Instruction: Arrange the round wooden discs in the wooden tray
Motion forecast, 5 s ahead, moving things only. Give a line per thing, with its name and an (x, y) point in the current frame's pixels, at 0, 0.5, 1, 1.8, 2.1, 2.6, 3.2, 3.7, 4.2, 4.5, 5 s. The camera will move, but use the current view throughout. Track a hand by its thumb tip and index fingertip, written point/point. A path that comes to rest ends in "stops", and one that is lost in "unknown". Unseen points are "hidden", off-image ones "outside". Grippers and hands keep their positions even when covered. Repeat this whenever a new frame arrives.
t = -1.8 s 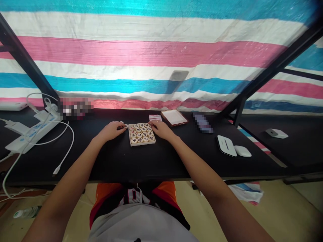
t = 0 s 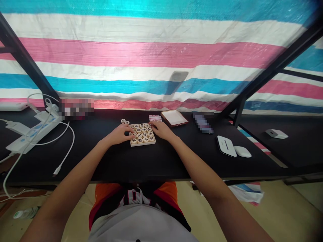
round wooden disc: (132, 133) (132, 133) (123, 126) (125, 123) (126, 122) stops
round wooden disc: hidden hidden hidden hidden hidden hidden (130, 131) (128, 124) (124, 122) (125, 122) hidden
left hand: (135, 137)/(134, 134) (136, 136)/(133, 133) (125, 128)/(123, 127) (124, 127)/(124, 128) (124, 128)/(125, 125) (136, 134)/(139, 128) (131, 131)/(134, 131) (129, 127)/(129, 126) (124, 129)/(122, 128) (126, 128)/(126, 127) (135, 133)/(137, 129)

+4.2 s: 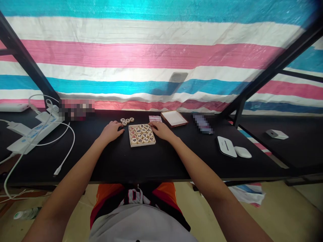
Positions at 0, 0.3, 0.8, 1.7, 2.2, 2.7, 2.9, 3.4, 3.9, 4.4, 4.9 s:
round wooden disc: hidden hidden hidden (133, 132) (124, 125) (124, 126) (125, 125) hidden hidden hidden (125, 126)
round wooden disc: hidden hidden hidden hidden hidden hidden hidden hidden (131, 131) (124, 125) (124, 132)
left hand: (124, 129)/(123, 128) (126, 128)/(126, 128) (136, 134)/(138, 130) (135, 134)/(135, 130) (125, 128)/(127, 123) (125, 130)/(126, 128) (125, 130)/(127, 127) (133, 132)/(137, 130) (134, 133)/(133, 134) (126, 128)/(127, 128) (126, 132)/(119, 135)

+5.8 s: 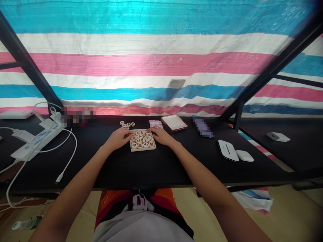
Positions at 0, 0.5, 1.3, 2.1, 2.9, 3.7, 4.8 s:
round wooden disc: hidden hidden (132, 137) (123, 138) (124, 131) (123, 129) hidden
left hand: (133, 136)/(133, 135) (137, 138)/(138, 140) (136, 138)/(135, 138) (126, 141)/(122, 138) (125, 135)/(122, 136) (127, 137)/(128, 132) (135, 137)/(136, 137)

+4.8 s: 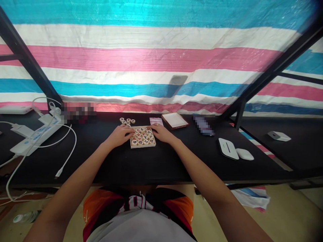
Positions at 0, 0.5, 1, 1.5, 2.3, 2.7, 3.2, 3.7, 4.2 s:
round wooden disc: hidden (132, 132) (125, 133) (126, 128) hidden hidden hidden hidden hidden
left hand: (134, 134)/(135, 133) (134, 134)/(134, 131) (127, 135)/(122, 135) (125, 132)/(125, 130) (140, 137)/(142, 131) unknown

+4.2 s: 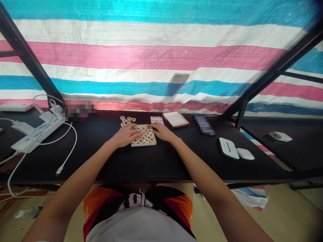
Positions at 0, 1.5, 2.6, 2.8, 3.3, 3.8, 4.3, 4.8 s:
round wooden disc: (137, 132) (118, 127) (122, 128) (122, 130) (121, 124) stops
round wooden disc: hidden hidden hidden hidden hidden (134, 137) (133, 139) (124, 132)
left hand: (140, 134)/(141, 132) (121, 129)/(122, 125) (125, 131)/(118, 135) (127, 133)/(123, 136) (128, 133)/(129, 128) (135, 138)/(134, 135) (135, 143)/(135, 139) (125, 134)/(122, 133)

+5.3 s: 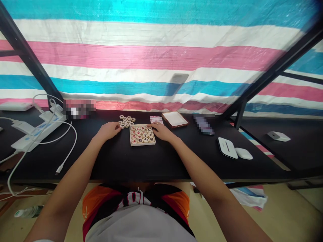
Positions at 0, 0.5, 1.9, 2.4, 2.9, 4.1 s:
round wooden disc: hidden hidden (138, 138) (138, 138) (137, 138) (127, 128)
left hand: (122, 128)/(118, 130) (127, 129)/(122, 133) (139, 141)/(140, 138) (140, 140)/(140, 138) (140, 141)/(138, 139) (130, 130)/(127, 133)

